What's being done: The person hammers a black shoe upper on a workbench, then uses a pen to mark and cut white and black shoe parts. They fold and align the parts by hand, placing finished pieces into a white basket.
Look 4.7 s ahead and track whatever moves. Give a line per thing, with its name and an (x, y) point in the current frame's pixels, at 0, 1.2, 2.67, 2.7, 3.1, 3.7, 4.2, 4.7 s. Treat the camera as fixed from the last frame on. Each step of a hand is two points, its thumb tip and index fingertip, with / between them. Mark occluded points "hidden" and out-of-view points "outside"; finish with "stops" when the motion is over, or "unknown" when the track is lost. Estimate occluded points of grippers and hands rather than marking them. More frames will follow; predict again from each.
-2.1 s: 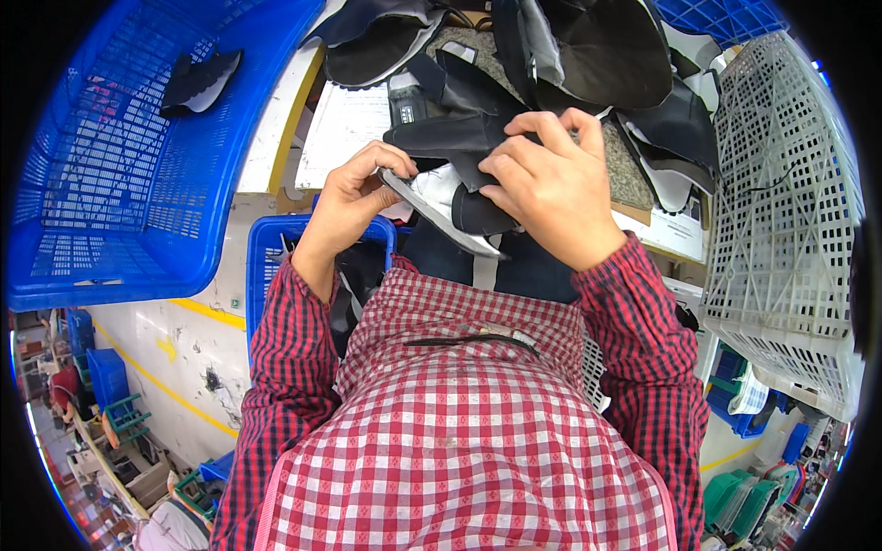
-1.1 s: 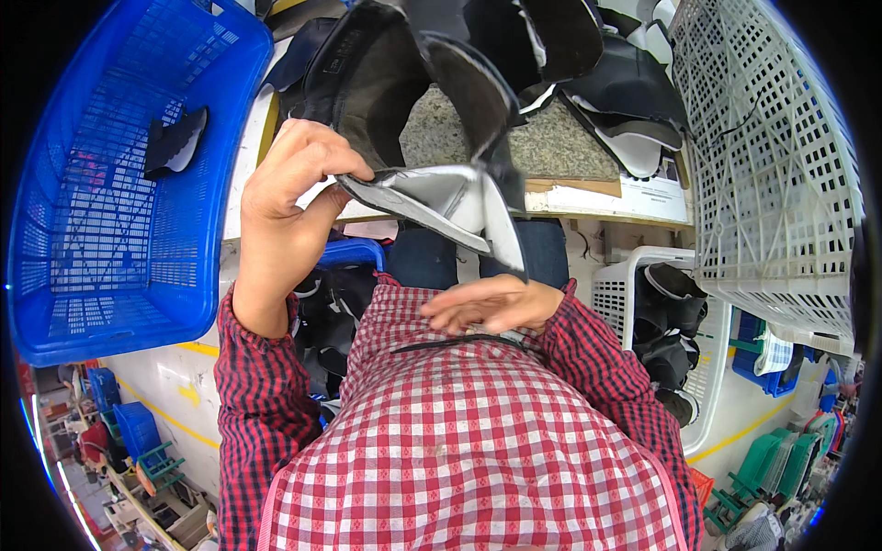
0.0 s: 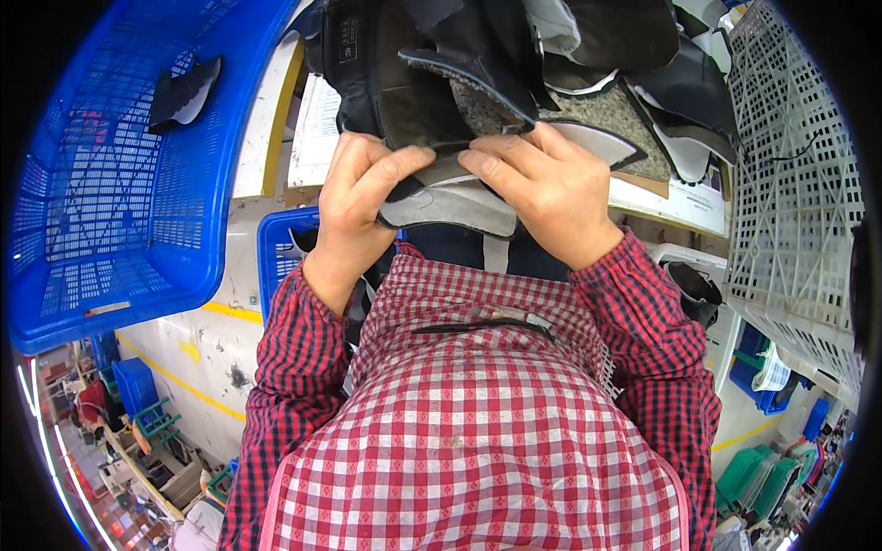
black shoe upper with white lining: (441, 117) (493, 60) (413, 67) (412, 61) (447, 172) (493, 290) (498, 246) (490, 246)
left hand: (417, 192)/(423, 166) (502, 318)/(517, 299) (410, 133)/(422, 103) (404, 141)/(406, 110) (293, 168)/(324, 161) (541, 252)/(544, 230) (477, 259)/(481, 257) (471, 308)/(467, 291)
right hand: (501, 175)/(481, 156) (505, 112)/(497, 109) (466, 105)/(462, 96) (469, 111)/(469, 103) (547, 260)/(540, 246) (536, 301)/(547, 298) (529, 304)/(525, 292) (522, 307)/(524, 300)

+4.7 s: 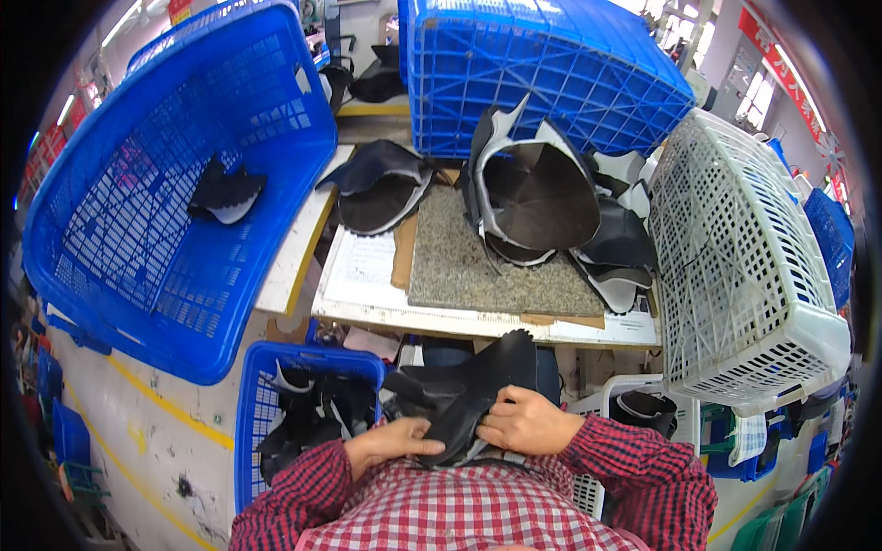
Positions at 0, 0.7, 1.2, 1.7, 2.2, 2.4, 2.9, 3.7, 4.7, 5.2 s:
black shoe upper with white lining: (462, 393) (468, 403) (464, 397) (461, 400) (460, 409) (461, 406) (462, 411) (464, 405) (463, 413) (477, 417)
left hand: (446, 446)/(440, 437) (470, 422)/(471, 417) (460, 415)/(459, 413) (453, 421)/(457, 413) (451, 432)/(461, 425) (452, 431)/(464, 421) (450, 429)/(462, 414) (452, 428)/(463, 416) (439, 412)/(433, 381) (460, 419)/(455, 404)
right hand: (493, 435)/(494, 430) (481, 443)/(484, 440) (473, 447)/(479, 440) (473, 449)/(477, 446) (479, 439)/(478, 427) (479, 431)/(486, 424) (471, 425)/(482, 423) (470, 428)/(482, 427) (490, 422)/(497, 415) (491, 407)/(482, 404)

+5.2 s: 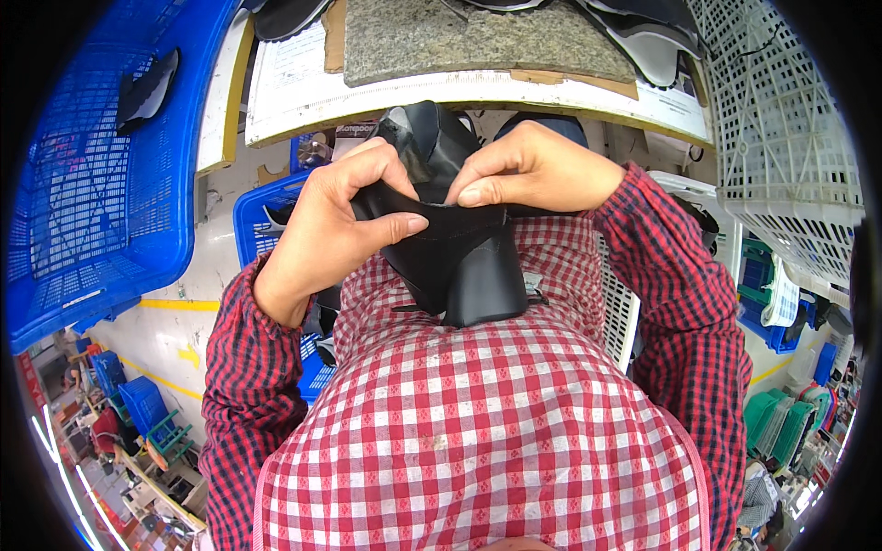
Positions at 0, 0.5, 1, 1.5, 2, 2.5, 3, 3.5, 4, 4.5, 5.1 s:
black shoe upper with white lining: (448, 220) (448, 216) (442, 220) (440, 219) (428, 224) (275, 267) (329, 250) (413, 195) (405, 180) (396, 180) (412, 161)
left hand: (420, 227)/(405, 206) (421, 224)/(404, 202) (422, 222)/(422, 198) (417, 212)/(405, 201) (390, 220)/(375, 195) (136, 113)/(158, 175) (265, 20)/(256, 81) (404, 204)/(411, 157) (364, 154)/(361, 162) (325, 279)/(339, 282) (385, 243)/(378, 202)
right hand: (466, 204)/(459, 199) (464, 199)/(467, 196) (462, 205)/(459, 196) (466, 224)/(465, 199) (444, 235)/(453, 207) (533, 50)/(506, 3) (459, 78)/(416, 39) (501, 181)/(498, 170) (493, 209)/(495, 181) (486, 177)/(486, 155) (496, 185)/(494, 136)

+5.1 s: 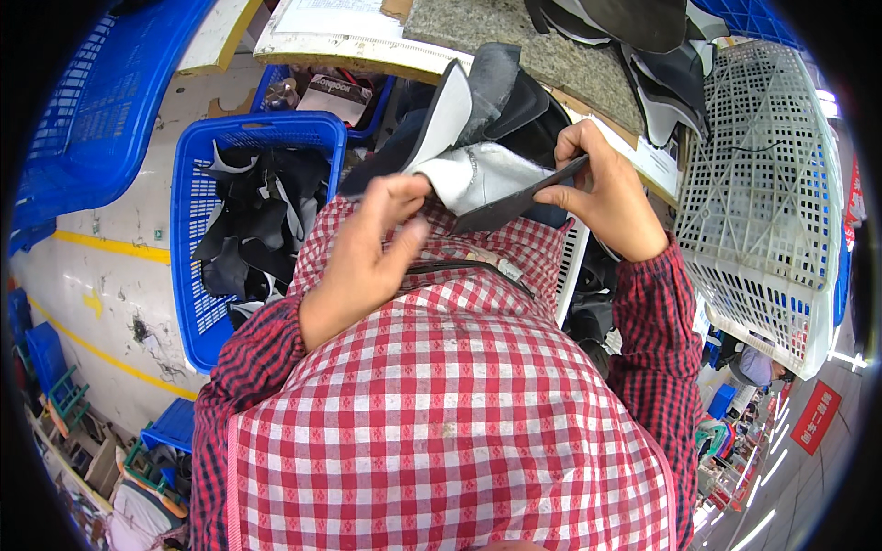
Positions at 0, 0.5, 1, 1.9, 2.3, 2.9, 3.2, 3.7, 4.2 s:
black shoe upper with white lining: (469, 145) (473, 151) (432, 181) (447, 182) (452, 169) (497, 158) (501, 166) (486, 195) (501, 192)
left hand: (426, 222)/(426, 175) (462, 165)/(480, 146) (399, 255)/(418, 230) (433, 238)/(435, 222) (430, 247)/(451, 224) (470, 194)/(498, 143) (470, 134)/(473, 108) (467, 168)/(474, 149) (493, 213)/(504, 200)
right hand: (544, 197)/(567, 157) (543, 218)/(560, 193) (538, 254)/(541, 231) (521, 258)/(511, 234) (518, 233)/(522, 217) (499, 206)/(503, 194) (518, 195)/(519, 189) (491, 200)/(484, 186) (533, 236)/(523, 226)

